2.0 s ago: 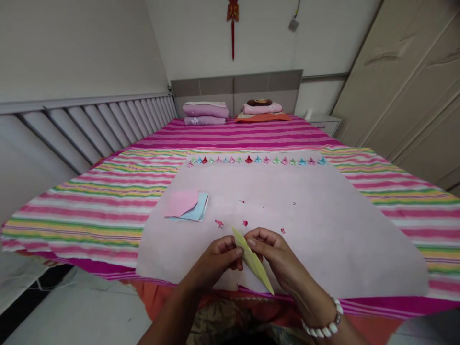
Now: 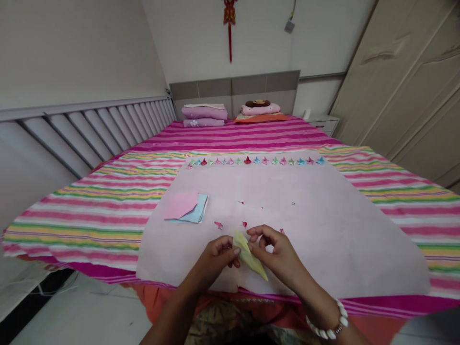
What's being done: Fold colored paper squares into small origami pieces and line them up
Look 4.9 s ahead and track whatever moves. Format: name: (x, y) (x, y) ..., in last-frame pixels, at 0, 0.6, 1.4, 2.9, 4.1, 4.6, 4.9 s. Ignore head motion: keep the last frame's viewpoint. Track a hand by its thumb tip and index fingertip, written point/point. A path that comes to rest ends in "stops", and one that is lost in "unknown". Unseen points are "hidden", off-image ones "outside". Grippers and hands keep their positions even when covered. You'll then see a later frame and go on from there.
yellow origami paper: (249, 257) (239, 238) (236, 236) (242, 250) (247, 239) stops
left hand: (242, 248)/(242, 252) (248, 246)/(232, 223) (241, 244)/(233, 223) (236, 243)/(242, 241) (249, 249)/(246, 238) (249, 244)/(247, 240) (247, 242)/(237, 221)
right hand: (250, 244)/(247, 236) (248, 246)/(251, 253) (249, 244)/(242, 243) (248, 244)/(240, 240) (248, 242)/(252, 243) stops

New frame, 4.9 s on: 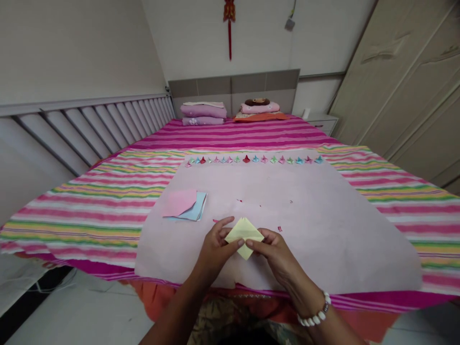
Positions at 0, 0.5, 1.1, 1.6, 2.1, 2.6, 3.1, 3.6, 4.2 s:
left hand: (244, 239)/(235, 219) (242, 243)/(241, 235) (243, 246)/(230, 227) (246, 256)/(246, 246) (243, 247)/(240, 235) (241, 257)/(242, 238) (236, 245)/(232, 241) (233, 240)/(232, 238) (236, 247)/(234, 243)
right hand: (246, 240)/(248, 241) (246, 242)/(249, 243) (249, 246)/(250, 245) (249, 245)/(250, 242) (249, 249)/(246, 241) (252, 235)/(255, 243) (251, 234)/(254, 241) (261, 251)/(253, 212) (257, 245)/(248, 242)

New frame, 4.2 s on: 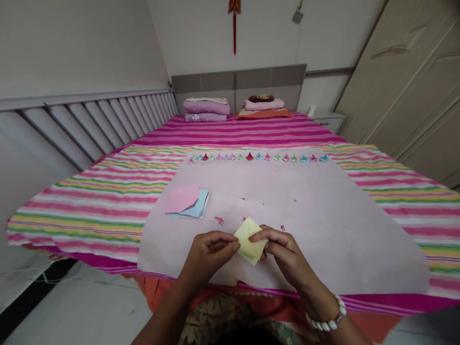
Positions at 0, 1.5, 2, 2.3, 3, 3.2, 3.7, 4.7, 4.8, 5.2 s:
yellow origami paper: (250, 241) (248, 241) (249, 234) (243, 235) (247, 241) (248, 239) (248, 242) (249, 248) stops
left hand: (239, 245)/(238, 241) (245, 247)/(248, 242) (243, 235)/(240, 234) (237, 232)/(243, 235) (251, 250)/(255, 248) (228, 220)/(246, 232) (244, 242)/(247, 240) (244, 249)/(246, 242) (246, 249)/(244, 229) (240, 237)/(233, 246)
right hand: (261, 243)/(252, 241) (248, 242)/(257, 211) (246, 236)/(246, 233) (257, 256)/(247, 234) (254, 241)/(255, 245) (254, 239)/(260, 243) (252, 241)/(255, 240) (247, 247)/(250, 243) (247, 244)/(250, 249) (248, 241)/(252, 246)

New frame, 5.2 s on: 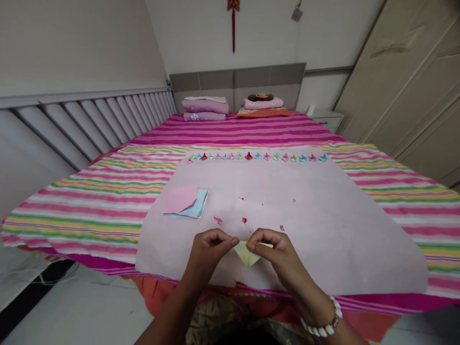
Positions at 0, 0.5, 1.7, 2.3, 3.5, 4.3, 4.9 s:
yellow origami paper: (248, 252) (243, 241) (248, 242) (243, 232) (249, 239) (246, 238) (245, 241)
left hand: (238, 239)/(231, 248) (250, 243)/(249, 251) (240, 239)/(237, 250) (248, 240)/(239, 224) (234, 245)/(251, 232) (244, 239)/(242, 231) (245, 242)/(247, 239)
right hand: (247, 242)/(251, 248) (249, 236)/(252, 243) (249, 237)/(247, 237) (250, 238)/(247, 241) (253, 232)/(252, 230) (249, 236)/(249, 225) (249, 241)/(251, 239)

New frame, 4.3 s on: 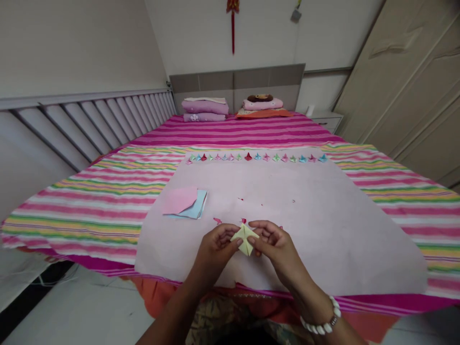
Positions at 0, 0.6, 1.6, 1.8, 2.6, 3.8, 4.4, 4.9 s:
left hand: (243, 240)/(241, 232) (244, 243)/(247, 240) (245, 243)/(245, 239) (242, 244)/(244, 242) (246, 244)/(243, 234) (245, 241)/(242, 234) (242, 245)/(241, 232) (240, 242)/(242, 239)
right hand: (248, 237)/(248, 225) (248, 241)/(250, 240) (248, 243)/(246, 239) (251, 244)/(249, 242) (243, 245)/(247, 244) (252, 235)/(253, 241) (250, 242)/(252, 230) (248, 241)/(244, 237)

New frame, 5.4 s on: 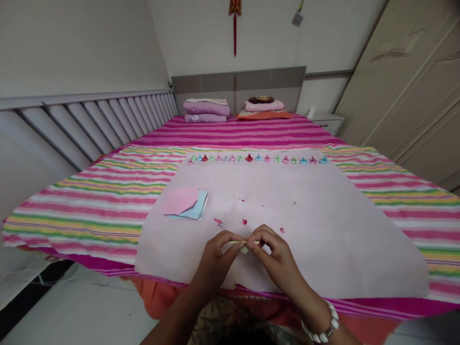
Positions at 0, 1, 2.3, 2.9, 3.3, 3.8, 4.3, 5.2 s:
yellow origami paper: (244, 245) (245, 239) (247, 239) (250, 242) (247, 234) (248, 235) (244, 241) (260, 239)
left hand: (243, 243)/(245, 244) (248, 246)/(245, 256) (250, 244)/(243, 232) (238, 243)/(247, 246) (247, 241)/(250, 240) (247, 236)/(244, 225) (245, 231)/(242, 243) (265, 227)/(258, 237)
right hand: (248, 240)/(246, 247) (249, 238)/(252, 246) (250, 242)/(248, 245) (252, 240)/(249, 237) (252, 234)/(247, 234) (247, 242)/(252, 244) (241, 244)/(245, 256) (254, 238)/(258, 251)

